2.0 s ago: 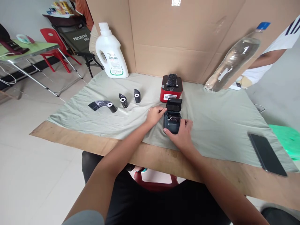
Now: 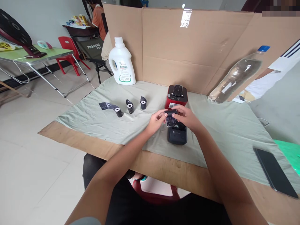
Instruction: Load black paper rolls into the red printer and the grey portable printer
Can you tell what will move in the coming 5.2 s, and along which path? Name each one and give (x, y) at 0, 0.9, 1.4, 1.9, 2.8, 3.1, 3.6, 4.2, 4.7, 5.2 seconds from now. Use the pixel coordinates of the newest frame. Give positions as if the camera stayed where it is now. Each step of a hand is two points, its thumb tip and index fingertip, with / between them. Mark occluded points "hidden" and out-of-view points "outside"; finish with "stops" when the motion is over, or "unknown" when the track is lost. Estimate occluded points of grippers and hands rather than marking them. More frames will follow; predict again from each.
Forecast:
black paper roll: (130, 108) (130, 108) (129, 107) (166, 108) (165, 119) (169, 123) (178, 123) (180, 124) (177, 125) hidden
thin black paper roll: (171, 112) (134, 95) (135, 97) (136, 100) stops
left hand: (168, 113)/(168, 112) (166, 115)/(168, 113) (167, 112)/(171, 119) (164, 113)/(166, 117) (174, 123)/(170, 116) (176, 127)/(172, 117) (174, 126)/(175, 121) (179, 138)/(180, 127) (176, 137)/(181, 137) (176, 136)/(181, 135)
right hand: (172, 115)/(171, 110) (133, 95)/(136, 95) (127, 104)/(129, 102) (160, 105)/(165, 106) (182, 115)/(183, 121) (177, 120)/(178, 124) (183, 125)/(182, 124) (181, 126)/(182, 126) (181, 123)/(181, 122) (183, 120)/(182, 122)

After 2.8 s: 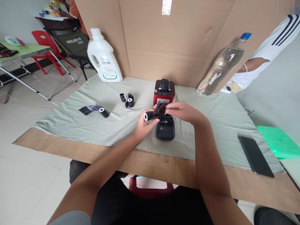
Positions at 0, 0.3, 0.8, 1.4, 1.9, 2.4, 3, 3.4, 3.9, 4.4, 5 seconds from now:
grey portable printer: (165, 129) (165, 129) (165, 129) (165, 129) (165, 129) (166, 128) (166, 128) (165, 129) (165, 128) (187, 108) (185, 97)
black paper roll: (150, 116) (155, 119) (165, 119) (167, 119) (165, 120) hidden hidden hidden hidden hidden hidden
left hand: (159, 119)/(155, 112) (162, 123)/(158, 114) (161, 122)/(162, 117) (165, 134)/(166, 122) (163, 133)/(168, 133) (162, 132)/(168, 131) (161, 123)/(163, 113) (159, 121)/(163, 112) (160, 121)/(162, 111) (164, 132)/(168, 125) (155, 112)/(160, 104)
right hand: (165, 110)/(168, 116) (161, 116)/(163, 120) (169, 121)/(169, 119) (169, 122)/(169, 121) (169, 118)/(169, 117) (170, 115)/(169, 117) (166, 122)/(171, 119) (169, 123)/(171, 122) (158, 135)/(175, 121) (179, 115)/(197, 105) (178, 100)/(191, 91)

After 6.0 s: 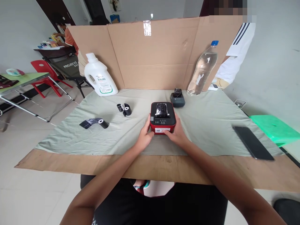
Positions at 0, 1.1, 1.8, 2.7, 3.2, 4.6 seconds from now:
left hand: (154, 133)/(152, 113) (151, 128)/(154, 121) (160, 130)/(160, 120) (158, 130)/(161, 124) (151, 126)/(152, 129) (141, 121)/(141, 111)
right hand: (164, 129)/(173, 111) (173, 122)/(172, 111) (174, 121)/(173, 107) (159, 111)/(159, 113) unknown

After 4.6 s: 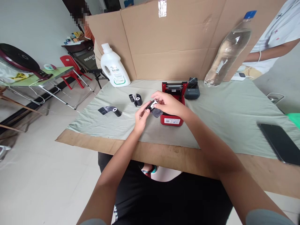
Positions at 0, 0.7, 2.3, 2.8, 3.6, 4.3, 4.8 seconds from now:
black paper roll with long tail: (117, 112) (117, 112) (117, 112) (113, 109) (156, 94) (168, 95) (174, 100)
black paper roll: (152, 106) (154, 111) (127, 105) stops
left hand: (151, 110)/(151, 101) (156, 118)/(156, 104) unknown
right hand: (155, 105)/(151, 100) (158, 106)/(150, 95) (184, 71)/(186, 70) (181, 74)/(183, 73) (158, 102)/(153, 92) (171, 97)/(170, 98) (176, 102)/(172, 103)

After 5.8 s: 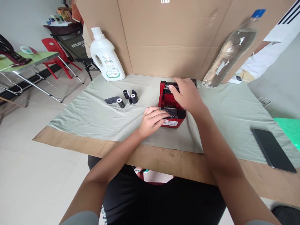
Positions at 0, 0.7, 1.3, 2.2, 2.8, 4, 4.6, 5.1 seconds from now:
grey portable printer: (194, 83) (194, 83) (194, 83) (187, 85) (184, 109) (185, 125) (182, 126) (181, 126)
red printer with black lid: (172, 111) (171, 112) (171, 112) (165, 96) (163, 88) stops
left hand: (165, 118)/(169, 116) (162, 105)/(163, 105) (160, 106)/(160, 97) unknown
right hand: (170, 85)/(169, 84) (179, 102)/(181, 97) (179, 106)/(176, 107) (177, 90)/(186, 81) (178, 119)/(192, 105) (169, 133)/(188, 112) stops

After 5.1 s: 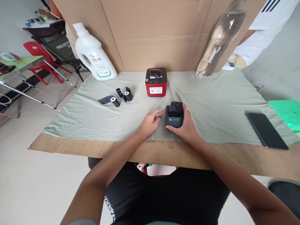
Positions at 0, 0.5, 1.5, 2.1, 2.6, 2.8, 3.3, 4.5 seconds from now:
left hand: (158, 118)/(165, 111) (158, 121)/(163, 116) (158, 125)/(164, 120) (157, 121)/(161, 118) (156, 119)/(159, 116) (157, 121)/(161, 117) (159, 123)/(168, 114) (161, 123)/(166, 119)
right hand: (167, 126)/(184, 103) (167, 126)/(183, 103) (167, 126)/(182, 103) (167, 126)/(182, 102) (171, 121)/(184, 102) (175, 118)/(187, 102) (182, 112)/(186, 98) (178, 109)/(179, 108)

